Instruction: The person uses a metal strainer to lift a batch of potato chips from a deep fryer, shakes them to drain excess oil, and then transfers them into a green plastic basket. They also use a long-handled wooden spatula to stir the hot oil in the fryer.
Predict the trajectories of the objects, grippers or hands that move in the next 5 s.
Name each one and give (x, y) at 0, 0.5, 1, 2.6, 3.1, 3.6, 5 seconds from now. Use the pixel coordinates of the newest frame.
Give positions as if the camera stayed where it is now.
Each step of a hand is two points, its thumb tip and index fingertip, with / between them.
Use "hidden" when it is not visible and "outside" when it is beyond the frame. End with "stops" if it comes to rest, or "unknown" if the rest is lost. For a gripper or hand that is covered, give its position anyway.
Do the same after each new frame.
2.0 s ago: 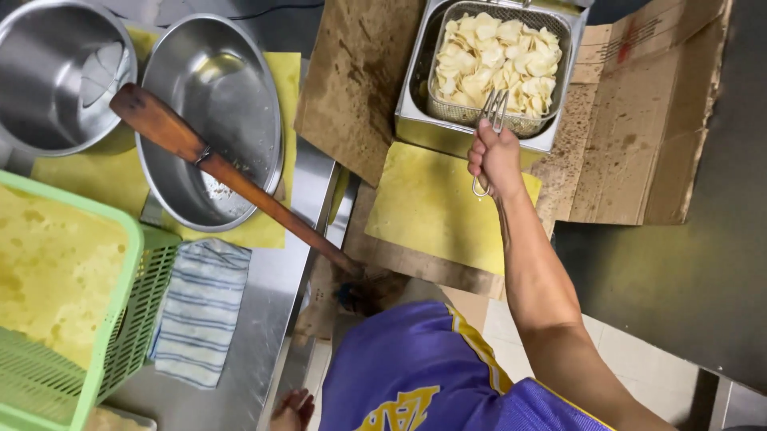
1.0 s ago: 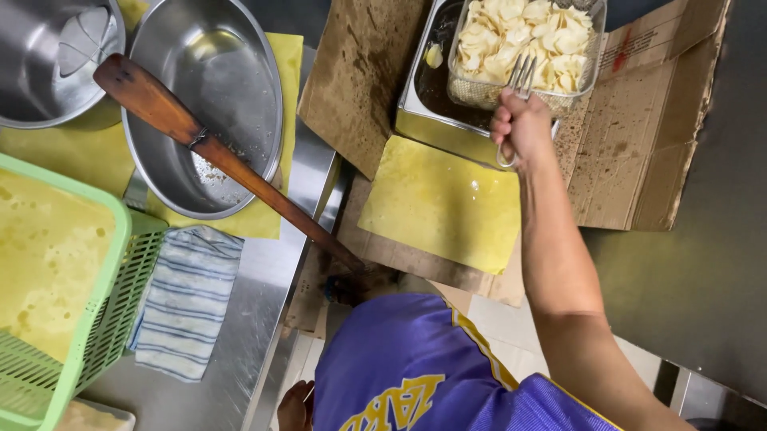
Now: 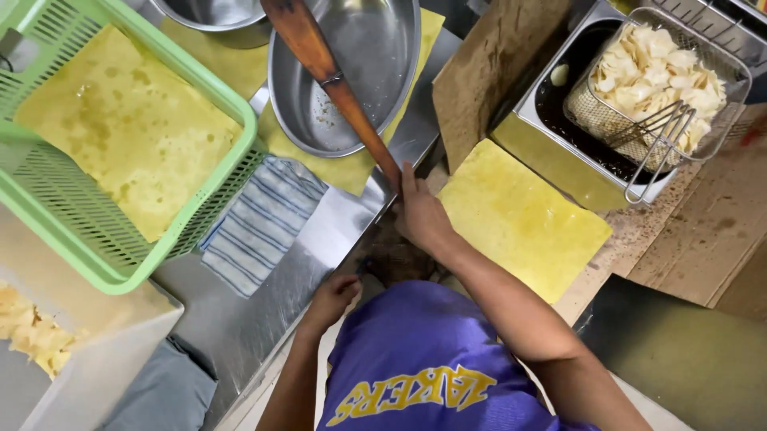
wire fryer basket of potato chips: (657, 89) (657, 89) (657, 89) hidden hidden (679, 131) hidden
mesh skimmer with long wooden handle: (336, 89) (504, 98) outside (619, 219) (697, 299) (704, 329) (725, 319)
left hand: (360, 285)/(356, 277) (437, 271)/(440, 257) (614, 211)/(606, 207) unknown
right hand: (399, 206)/(413, 162) (518, 259)/(509, 230) (650, 411)/(652, 406) (622, 345)/(613, 327) outside/(643, 418) outside outside/(635, 414)

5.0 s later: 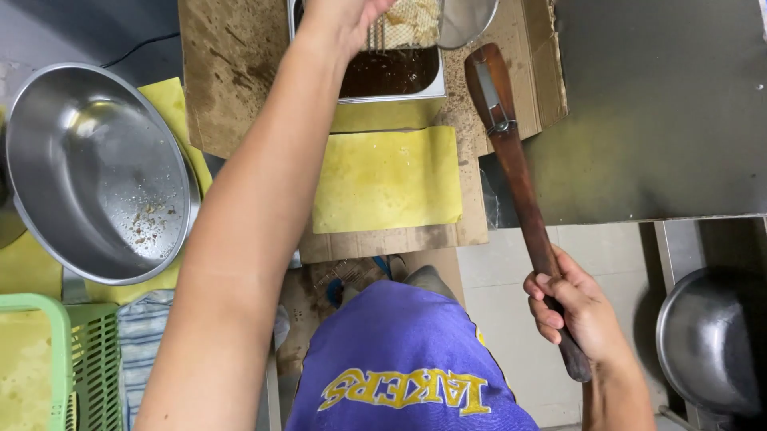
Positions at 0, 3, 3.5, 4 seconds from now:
wire fryer basket of potato chips: hidden hidden (404, 22) (374, 18)
mesh skimmer with long wooden handle: (506, 141) (470, 163) (501, 156) (500, 128)
right hand: (540, 281)/(526, 251) (525, 288)/(510, 260) (552, 299)/(537, 266) (544, 295)/(548, 244)

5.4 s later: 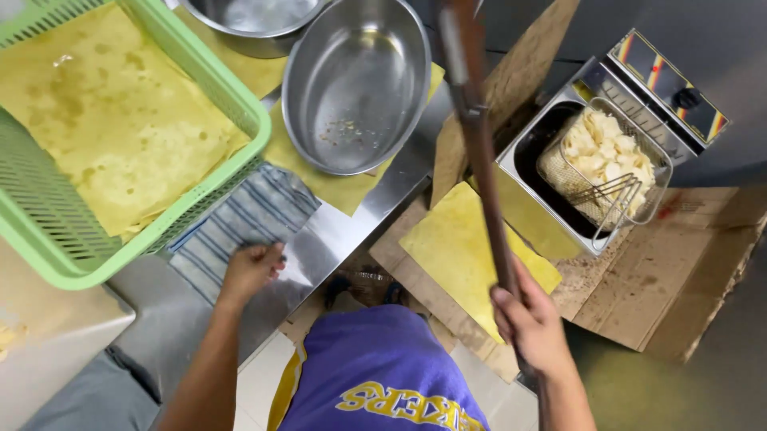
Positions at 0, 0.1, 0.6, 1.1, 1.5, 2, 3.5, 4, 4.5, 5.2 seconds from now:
wire fryer basket of potato chips: (605, 165) (605, 165) (605, 165) (605, 165) (605, 165) (605, 165) (627, 165) (647, 151) (653, 169) (631, 174)
mesh skimmer with long wooden handle: (475, 126) (399, 110) (343, 121) (315, 122) stops
left hand: (281, 245)/(283, 262) (274, 254)/(277, 270) (277, 254)/(278, 269) (272, 257)/(273, 271) (271, 257)/(272, 275) (267, 261)/(271, 273) unknown
right hand: (499, 293)/(504, 249) (451, 255)/(451, 217) (370, 244)/(387, 212) (367, 271)/(368, 251) (435, 354)/(446, 352) (477, 350)/(471, 341) (641, 193)/(623, 193) (628, 223)/(607, 235) (627, 243)/(591, 253) (615, 236)/(582, 243)

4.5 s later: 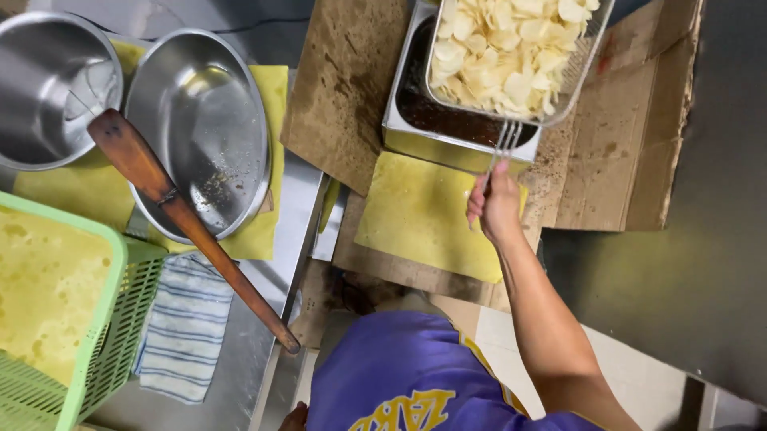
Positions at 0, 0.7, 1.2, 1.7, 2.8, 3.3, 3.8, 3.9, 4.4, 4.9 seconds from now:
wire fryer basket of potato chips: (513, 54) (500, 69) (506, 67) (508, 69) (493, 68) (482, 58) (461, 65) (469, 61) (492, 40) (459, 71)
left hand: (301, 395)/(317, 411) (297, 409)/(306, 422) (300, 395)/(303, 412) unknown
right hand: (505, 156)/(479, 185) (498, 152)/(472, 175) (499, 155)/(473, 177) (500, 152)/(475, 179) (489, 148)/(470, 175) (479, 136)/(464, 161) (474, 130)/(464, 153) (483, 123)/(473, 148) (500, 105)/(490, 134) (481, 123)/(483, 143)

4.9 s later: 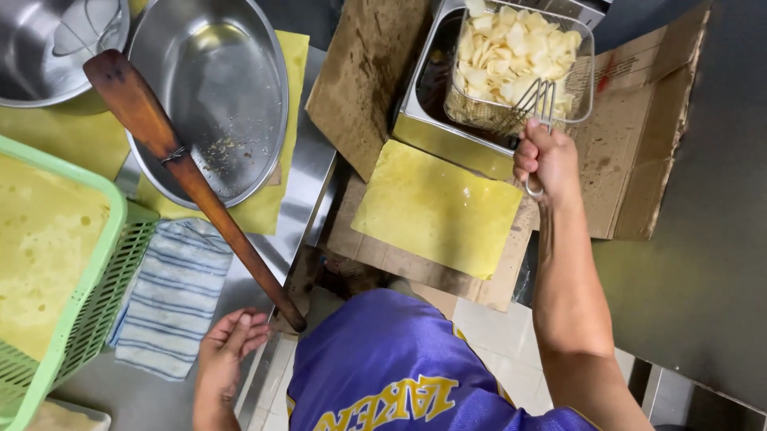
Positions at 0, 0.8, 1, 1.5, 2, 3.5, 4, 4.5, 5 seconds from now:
wire fryer basket of potato chips: (520, 66) (502, 56) (497, 57) (490, 62) (460, 80) (541, 58) (608, 45) (623, 43) (642, 41)
mesh skimmer with long wooden handle: (180, 164) (180, 164) (180, 164) (180, 164) (213, 155) (601, 249) (555, 217) (540, 167) (528, 157)
left hand: (248, 319)/(253, 311) (257, 318)/(259, 305) (258, 317)/(260, 305) (263, 300)/(265, 285) (336, 286)/(332, 265) (530, 103)/(519, 119) (556, 18)/(563, 11) unknown
right hand: (527, 121)/(529, 140) (528, 79)/(528, 94) (517, 95)/(509, 111) (510, 102)/(518, 109) (278, 244)/(284, 195) (566, 354)/(562, 352) (551, 310)/(545, 281) (554, 237)/(544, 227) (563, 211)/(565, 215)

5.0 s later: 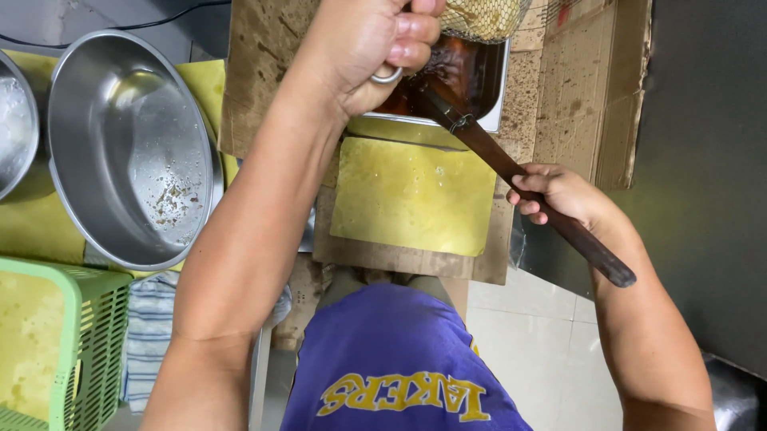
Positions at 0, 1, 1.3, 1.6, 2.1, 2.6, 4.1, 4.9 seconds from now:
wire fryer basket of potato chips: (482, 19) outside outside (462, 11) (456, 17) (460, 29) (471, 23) (475, 41)
mesh skimmer with long wooden handle: (470, 132) (539, 114) (537, 111) (513, 99) (514, 119) (558, 95) (468, 130) (479, 139)
left hand: outside outside outside (436, 4)/(415, 5) (427, 13)/(412, 5) (424, 15)/(417, 5) (424, 10)/(411, 2) (426, 18)/(402, 12)
right hand: (517, 182)/(519, 186) (608, 179)/(612, 193) (644, 158)/(619, 131) (628, 113)/(640, 132) (645, 160)/(605, 140) (627, 196)/(622, 165) (501, 170)/(503, 168) (515, 205)/(502, 190)

